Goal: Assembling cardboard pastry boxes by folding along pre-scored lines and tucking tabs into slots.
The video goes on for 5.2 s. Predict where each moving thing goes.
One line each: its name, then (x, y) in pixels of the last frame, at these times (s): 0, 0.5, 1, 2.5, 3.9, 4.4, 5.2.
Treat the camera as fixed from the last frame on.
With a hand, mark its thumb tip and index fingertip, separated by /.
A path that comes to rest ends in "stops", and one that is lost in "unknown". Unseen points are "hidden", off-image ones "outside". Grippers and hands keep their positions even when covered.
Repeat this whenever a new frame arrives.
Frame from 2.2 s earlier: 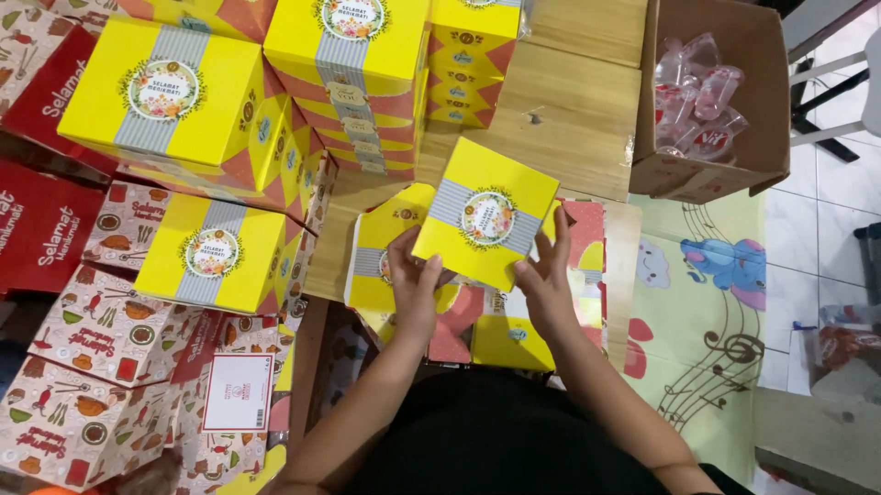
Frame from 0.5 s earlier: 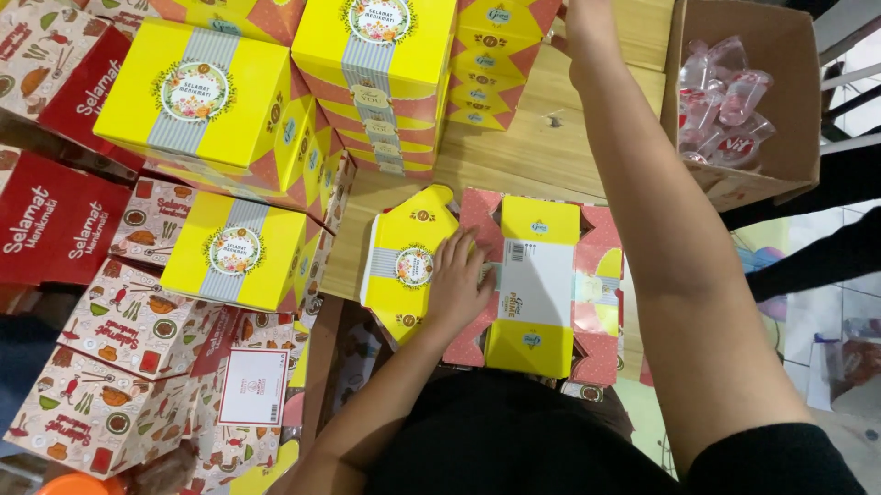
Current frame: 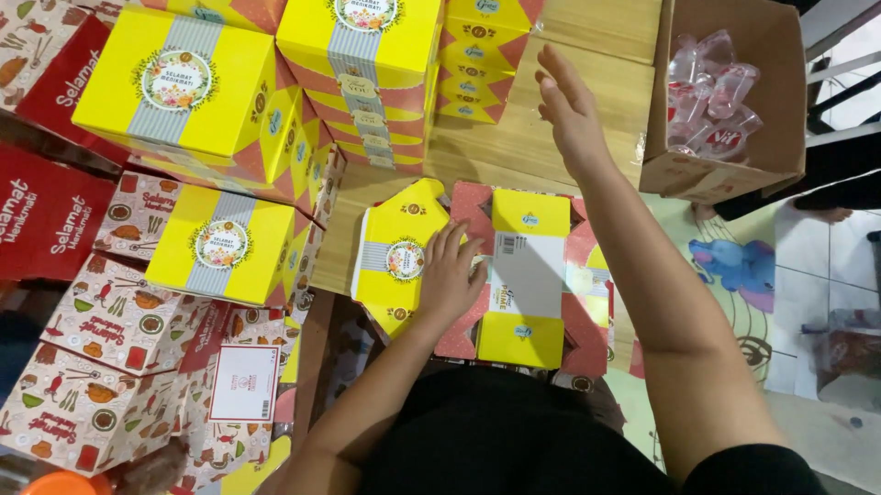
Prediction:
left hand: (486, 262)/(483, 243) (483, 264)/(480, 246) (482, 266)/(482, 245) (535, 79)/(539, 61) (525, 37)/(526, 34) (523, 44)/(528, 32) (514, 134)/(502, 109)
right hand: (545, 81)/(547, 48) (529, 69)/(547, 19) (576, 21)/(540, 30) outside/(517, 8) (512, 23)/(521, 2) outside (553, 1)/(517, 13)

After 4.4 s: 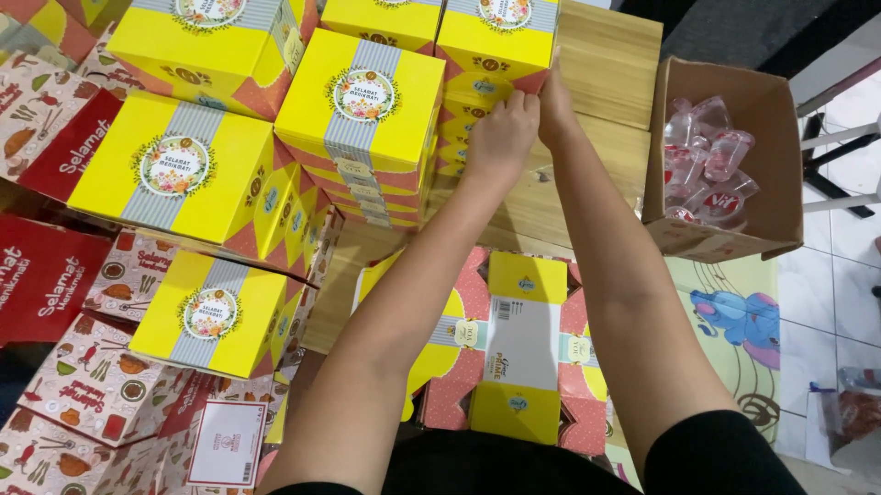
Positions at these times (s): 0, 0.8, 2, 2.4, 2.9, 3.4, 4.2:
left hand: (521, 119)/(526, 109) (512, 202)/(501, 177) (511, 195)/(500, 163) (503, 193)/(474, 158) (501, 209)/(467, 165) (434, 346)/(420, 310) (449, 333)/(421, 295)
right hand: (557, 48)/(505, 57) (551, 81)/(517, 87) (543, 69)/(512, 86) (524, 116)/(514, 118) (522, 128)/(519, 124) (599, 338)/(623, 302) (577, 367)/(620, 341)

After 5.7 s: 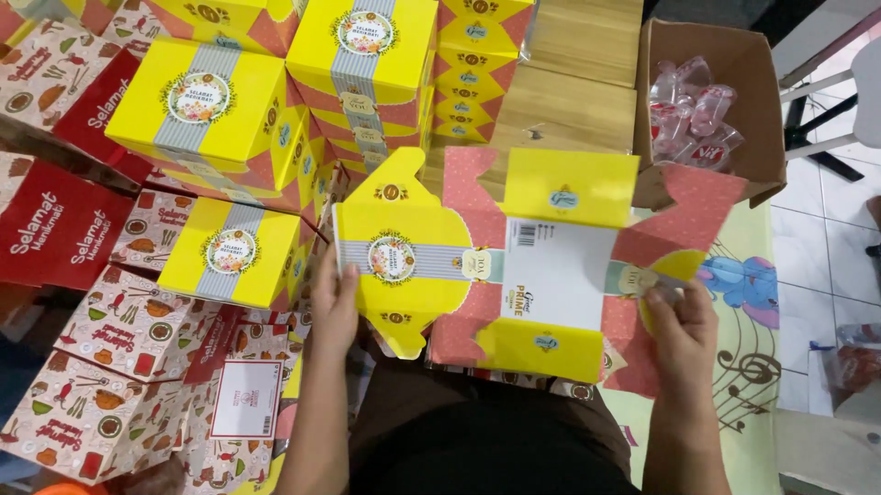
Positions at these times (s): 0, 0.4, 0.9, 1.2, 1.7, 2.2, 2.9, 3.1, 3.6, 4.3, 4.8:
yellow and pink die-cut box blank: (523, 268) (524, 277) (503, 269) (499, 262) (489, 264) (495, 262) (475, 256) (467, 259) stops
left hand: (354, 261)/(339, 236) (352, 271)/(357, 257) (504, 319)/(494, 273) (522, 308)/(514, 262) (517, 301)/(512, 261) (511, 300)/(519, 259) (506, 276)/(496, 248) (466, 281)/(453, 261) (460, 284)/(411, 240) (465, 233)/(457, 200) (462, 258)/(427, 227)
right hand: (641, 288)/(656, 257) (653, 293)/(654, 275) (615, 291)/(620, 261) (533, 292)/(541, 265) (532, 208)/(536, 196) (557, 300)/(575, 269) (516, 275)/(501, 251) (475, 267)/(478, 240) (459, 213)/(472, 192) (458, 269)/(461, 241) (457, 268)/(454, 240)

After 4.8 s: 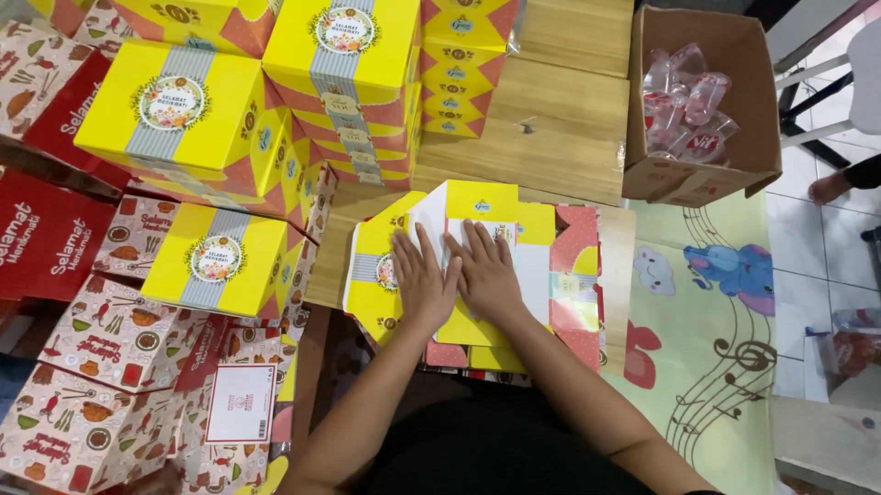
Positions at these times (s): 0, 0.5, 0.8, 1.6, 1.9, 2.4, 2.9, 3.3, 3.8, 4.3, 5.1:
yellow and pink die-cut box blank: (464, 261) (463, 259) (460, 255) (488, 260) (488, 261) (488, 260) (487, 263) (488, 261) (471, 259) stops
left hand: (457, 257)/(421, 225) (423, 253)/(414, 234) (417, 256)/(406, 239) (515, 260)/(517, 236) (513, 270)/(520, 237) (495, 255)/(499, 218) (502, 231)/(493, 202) (510, 304)/(479, 242) (394, 305)/(402, 273) (419, 313)/(418, 295) (422, 228)/(412, 204)
right hand: (452, 266)/(449, 237) (442, 278)/(441, 265) (506, 275)/(494, 254) (528, 285)/(524, 259) (527, 286)/(524, 259) (495, 298)/(494, 270) (517, 292)/(498, 265) (519, 289)/(509, 260) (529, 291)/(520, 266) stops

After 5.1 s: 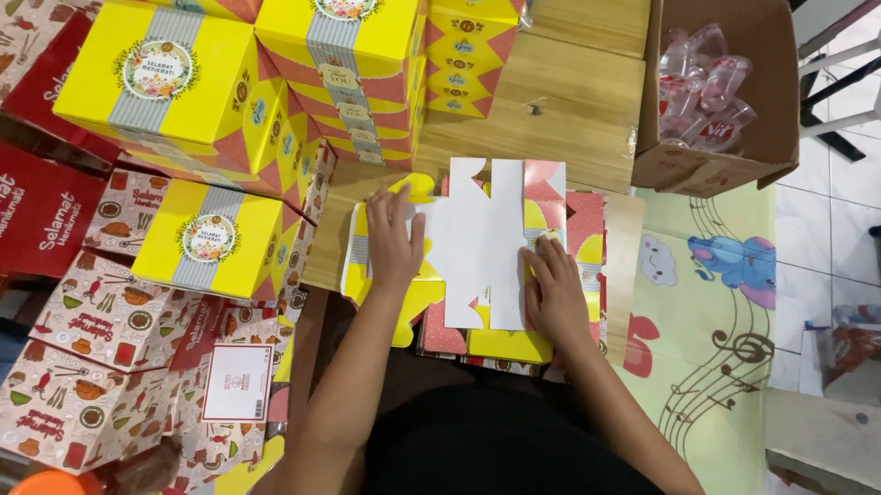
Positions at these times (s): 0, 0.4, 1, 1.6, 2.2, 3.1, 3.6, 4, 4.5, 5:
yellow and pink die-cut box blank: (471, 243) (471, 243) (469, 247) (467, 236) (470, 236) (470, 234) (478, 244) (440, 234) stops
left hand: (419, 212)/(410, 187) (424, 221)/(427, 206) (450, 228)/(432, 196) (455, 216)/(438, 189) (436, 179)/(440, 173) (474, 213)/(480, 193) (380, 234)/(373, 210) (322, 183)/(317, 159) (467, 332)/(475, 290) (464, 271)/(490, 241)
right hand: (528, 279)/(522, 253) (528, 275)/(521, 252) (452, 332)/(454, 282) (452, 270)/(471, 219) (452, 270)/(486, 215) (458, 264)/(476, 221) (567, 276)/(569, 241) (582, 276)/(574, 249) (558, 293)/(537, 292) (531, 269)/(540, 240)

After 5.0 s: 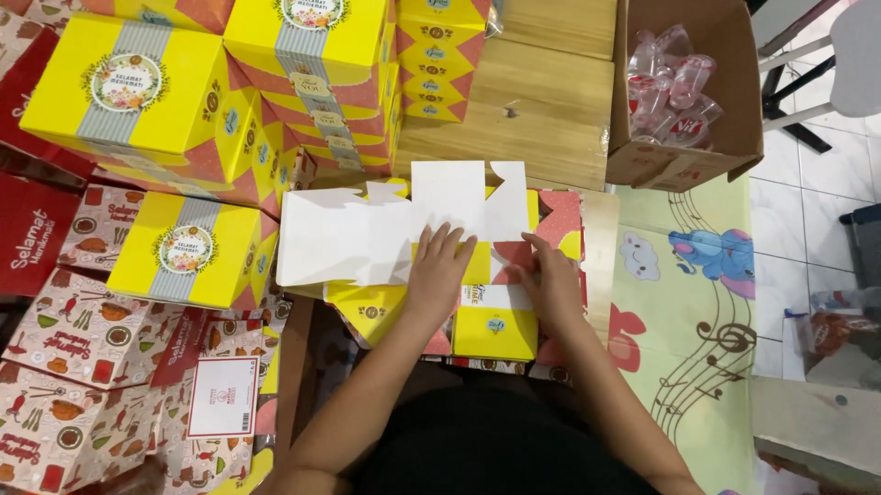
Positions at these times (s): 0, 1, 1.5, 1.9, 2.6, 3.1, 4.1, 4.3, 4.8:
left hand: (449, 272)/(473, 241) (510, 268)/(488, 217) (488, 247)/(480, 214) (482, 246)/(473, 207) (459, 241)/(445, 205) (462, 241)/(456, 211) (468, 279)/(485, 265) (468, 279)/(491, 257) (413, 301)/(418, 296)
right hand: (514, 267)/(522, 238) (529, 181)/(513, 184) (481, 241)/(486, 208) (471, 227)/(485, 197) (474, 229)/(470, 212) (466, 236)/(461, 210) (510, 278)/(509, 277) (506, 274)/(509, 273) (498, 273)/(494, 274)

